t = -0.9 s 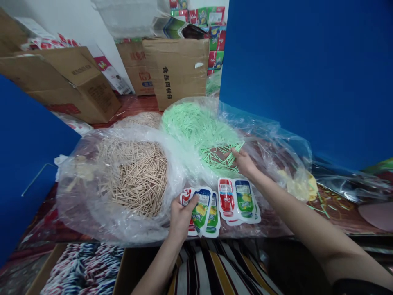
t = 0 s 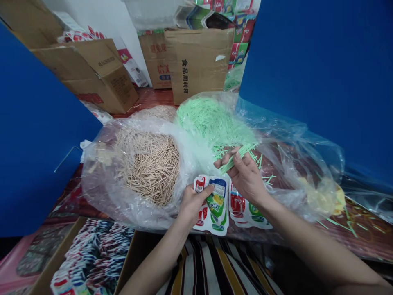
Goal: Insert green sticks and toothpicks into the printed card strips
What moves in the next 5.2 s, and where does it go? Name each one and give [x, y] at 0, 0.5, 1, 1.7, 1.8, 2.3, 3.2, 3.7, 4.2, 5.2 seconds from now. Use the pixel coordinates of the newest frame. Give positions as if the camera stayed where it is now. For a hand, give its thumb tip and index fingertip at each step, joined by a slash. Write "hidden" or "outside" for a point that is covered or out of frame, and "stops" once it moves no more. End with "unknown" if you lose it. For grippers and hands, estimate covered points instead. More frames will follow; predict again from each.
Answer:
red and green soda-print card pouch: [211, 197] [215, 198] [215, 196] [217, 188] [218, 186] [224, 172] [225, 169] [220, 176] [216, 183] [225, 217]
bunch of green sticks: [238, 157] [241, 159] [239, 163] [231, 167] [230, 165] hidden hidden hidden hidden hidden
left hand: [215, 186]/[213, 185] [220, 187]/[217, 185] [219, 184]/[217, 182] [222, 179]/[220, 179] [222, 176]/[221, 175] [229, 165]/[225, 165] [230, 162]/[225, 161] [225, 169]/[222, 170] [219, 175]/[218, 174] [226, 215]/[223, 209]
right hand: [235, 155]/[233, 155] [239, 158]/[236, 157] [239, 162]/[236, 161] [234, 163]/[228, 163] [234, 160]/[225, 160] [240, 152]/[229, 151] [238, 158]/[232, 147] [228, 178]/[225, 168] [225, 184]/[228, 159] [236, 221]/[243, 190]

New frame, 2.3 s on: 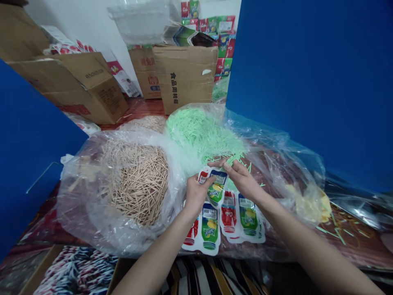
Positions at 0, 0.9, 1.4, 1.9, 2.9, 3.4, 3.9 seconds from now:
red and green soda-print card pouch: [212, 185] [212, 182] [207, 190] [204, 198] [215, 235] [238, 217] [238, 223]
left hand: [216, 177]/[213, 177] [217, 175]/[213, 173] [211, 183]/[210, 183] [205, 191]/[205, 188] [214, 233]/[212, 225] [191, 213]/[183, 211] [182, 211]/[181, 218]
right hand: [225, 165]/[215, 164] [225, 171]/[219, 159] [215, 192]/[212, 181] [212, 200]/[214, 172] [226, 239]/[232, 203] [245, 212]/[249, 197] [241, 210]/[242, 199]

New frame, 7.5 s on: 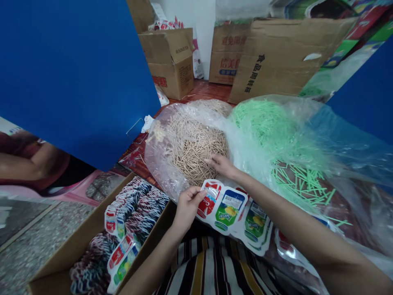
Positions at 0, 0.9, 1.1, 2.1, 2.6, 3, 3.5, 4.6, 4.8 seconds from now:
red and green soda-print card pouch: [220, 206] [219, 195] [219, 193] [221, 204] [217, 201] [220, 201] [226, 207] [267, 225] [271, 226]
bunch of wooden toothpicks: [211, 159] [224, 149] [217, 156] hidden hidden hidden hidden hidden hidden
small pinch of wooden toothpicks: hidden hidden hidden hidden [213, 152] [219, 166] hidden hidden hidden
left hand: [206, 192]/[207, 195] [206, 182]/[207, 183] [206, 180]/[206, 181] [206, 193]/[207, 194] [204, 190]/[205, 191] [206, 190]/[207, 189] [213, 193]/[212, 191] [263, 228]/[254, 219] [270, 229]/[257, 218]
right hand: [204, 159]/[209, 164] [221, 153]/[216, 155] [215, 161]/[209, 163] [210, 157]/[209, 159] [208, 151]/[209, 154] [225, 162]/[222, 160] [225, 193]/[214, 176] [268, 218]/[259, 193] [275, 222]/[268, 207]

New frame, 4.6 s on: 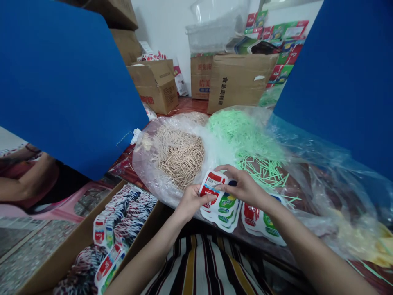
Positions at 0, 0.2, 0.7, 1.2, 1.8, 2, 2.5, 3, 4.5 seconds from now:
red and green soda-print card pouch: [220, 194] [224, 195] [234, 193] [247, 197] [222, 192] [211, 190] [210, 185] [210, 186] [220, 185]
left hand: [217, 197]/[215, 194] [222, 197]/[218, 194] [231, 189]/[233, 183] [242, 194]/[247, 193] [215, 192]/[216, 193] [209, 190]/[210, 193] [206, 188]/[207, 190] [201, 186]/[207, 186] [219, 185]/[218, 186]
right hand: [218, 187]/[214, 172] [223, 190]/[223, 183] [253, 188]/[242, 188] [255, 198]/[248, 192] [227, 197]/[225, 189] [217, 193]/[214, 187] [218, 192]/[211, 183] [223, 194]/[213, 186] [225, 182]/[226, 182]

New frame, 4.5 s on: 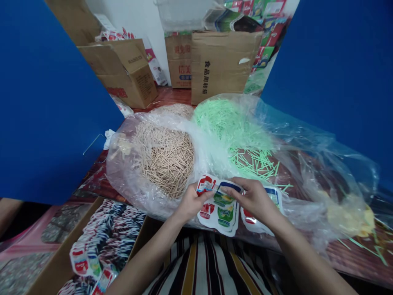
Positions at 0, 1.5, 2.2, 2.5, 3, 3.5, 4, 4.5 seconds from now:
red and green soda-print card pouch: [218, 193] [220, 197] [226, 199] [225, 200] [219, 200] stops
left hand: [217, 193]/[215, 193] [223, 194]/[218, 194] [231, 196]/[226, 194] [226, 195]/[223, 194] [221, 196]/[218, 195] stops
right hand: [224, 188]/[224, 187] [238, 171]/[236, 174] [230, 193]/[233, 197] [232, 189]/[233, 193] [241, 164]/[248, 160] [247, 166]/[249, 165] [256, 161]/[262, 164] [252, 163]/[255, 168]

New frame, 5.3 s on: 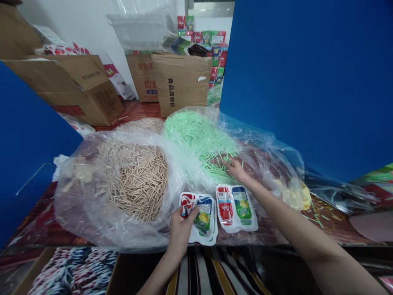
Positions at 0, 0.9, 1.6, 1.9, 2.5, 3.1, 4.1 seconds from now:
red and green soda-print card pouch: [196, 211] [197, 211] [197, 210] [198, 210] [193, 205] [197, 202] [196, 196]
bunch of green sticks: [228, 160] [230, 160] [229, 158] [231, 158] [234, 158] [222, 161] [201, 176]
left hand: [198, 206]/[196, 205] [198, 206]/[196, 204] [197, 205]/[195, 203] [198, 205]/[195, 205] [195, 199]/[193, 200] [200, 196]/[198, 195] [196, 191]/[195, 189]
right hand: [221, 161]/[224, 165] [228, 152]/[223, 157] [223, 159]/[223, 159] unknown

